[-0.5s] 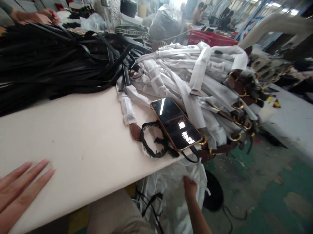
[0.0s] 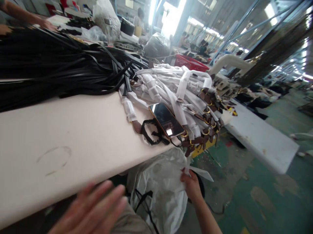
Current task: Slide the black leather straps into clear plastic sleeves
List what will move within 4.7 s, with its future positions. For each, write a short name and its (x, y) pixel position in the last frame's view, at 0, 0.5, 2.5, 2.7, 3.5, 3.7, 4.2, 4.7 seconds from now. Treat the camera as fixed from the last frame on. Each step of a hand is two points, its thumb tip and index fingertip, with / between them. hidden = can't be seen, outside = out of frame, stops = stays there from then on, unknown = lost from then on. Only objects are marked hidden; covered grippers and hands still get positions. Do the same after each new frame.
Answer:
bundle of clear plastic sleeves: (188, 172) (150, 197) hidden hidden hidden hidden outside (32, 119)
right hand: (183, 178)/(182, 176) (154, 200)/(155, 200) (182, 182)/(180, 175) (187, 184)/(183, 176) unknown

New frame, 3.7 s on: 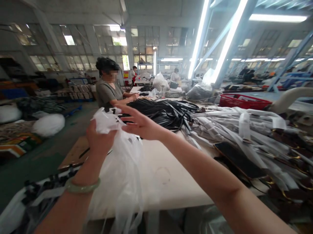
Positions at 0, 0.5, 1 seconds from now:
bundle of clear plastic sleeves: (115, 140) (132, 130) (151, 145)
left hand: (116, 124)/(107, 120) (132, 117)/(131, 113) (136, 151)/(142, 149)
right hand: (126, 123)/(119, 111) (134, 145)/(132, 142) (157, 140)/(149, 131)

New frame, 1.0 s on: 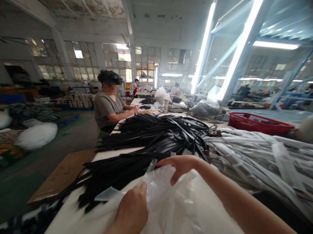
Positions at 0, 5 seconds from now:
bundle of clear plastic sleeves: (159, 189) (139, 157)
bunch of black leather straps: (127, 168) (135, 186)
right hand: (169, 181)/(156, 164) (132, 182)/(131, 177)

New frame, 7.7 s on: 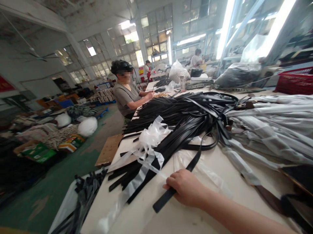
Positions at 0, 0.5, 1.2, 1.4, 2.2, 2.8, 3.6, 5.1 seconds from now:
black leather strap: (180, 180) (188, 170) (194, 156) (190, 155) (177, 156) (175, 157) (174, 165) (173, 163)
clear plastic sleeve: (143, 187) (138, 199) (169, 159) (165, 158) (161, 171) (162, 173) (160, 169) (133, 178)
right hand: (166, 186)/(172, 190) (173, 178)/(166, 176) (178, 168)/(177, 169) (175, 169)/(169, 157) (179, 154)/(183, 158) (179, 155)/(183, 158) (177, 160)/(178, 161) (182, 158)/(185, 163)

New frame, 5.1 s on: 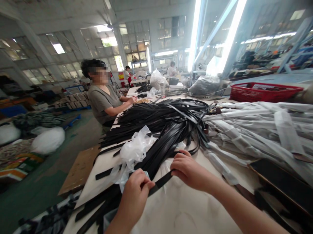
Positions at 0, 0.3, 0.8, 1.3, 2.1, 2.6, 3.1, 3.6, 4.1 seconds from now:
black leather strap: (163, 181) (158, 198) (151, 218) (156, 218) (159, 212) (159, 222) (160, 213) (163, 228) (159, 223)
clear plastic sleeve: (113, 216) (103, 215) (84, 230) outside (101, 227) (117, 224) (110, 224) (109, 227) (115, 227)
left hand: (150, 182)/(149, 190) (150, 191)/(150, 201) (144, 213)/(145, 223) (145, 220)/(148, 231) outside/(125, 211) (123, 211)/(119, 219) (118, 212)/(116, 224) (134, 208)/(133, 218) (142, 218)/(144, 222)
right hand: (172, 172)/(176, 177) (161, 196)/(167, 201) (159, 211)/(162, 218) (162, 217)/(168, 216) (174, 197)/(180, 203) (177, 222)/(189, 227) (169, 211)/(186, 220) (169, 228)/outside (167, 224)/(177, 223)

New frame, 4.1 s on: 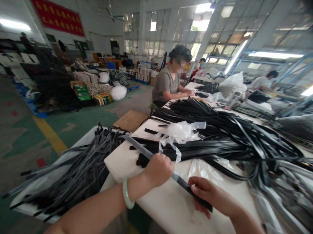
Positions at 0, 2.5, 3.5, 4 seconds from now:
left hand: (169, 167)/(168, 170) (136, 160)/(143, 153) (154, 166)/(161, 162) (180, 163)/(186, 165)
right hand: (188, 184)/(191, 193) (185, 169)/(180, 153) (187, 172)/(179, 164) (188, 173)/(185, 174)

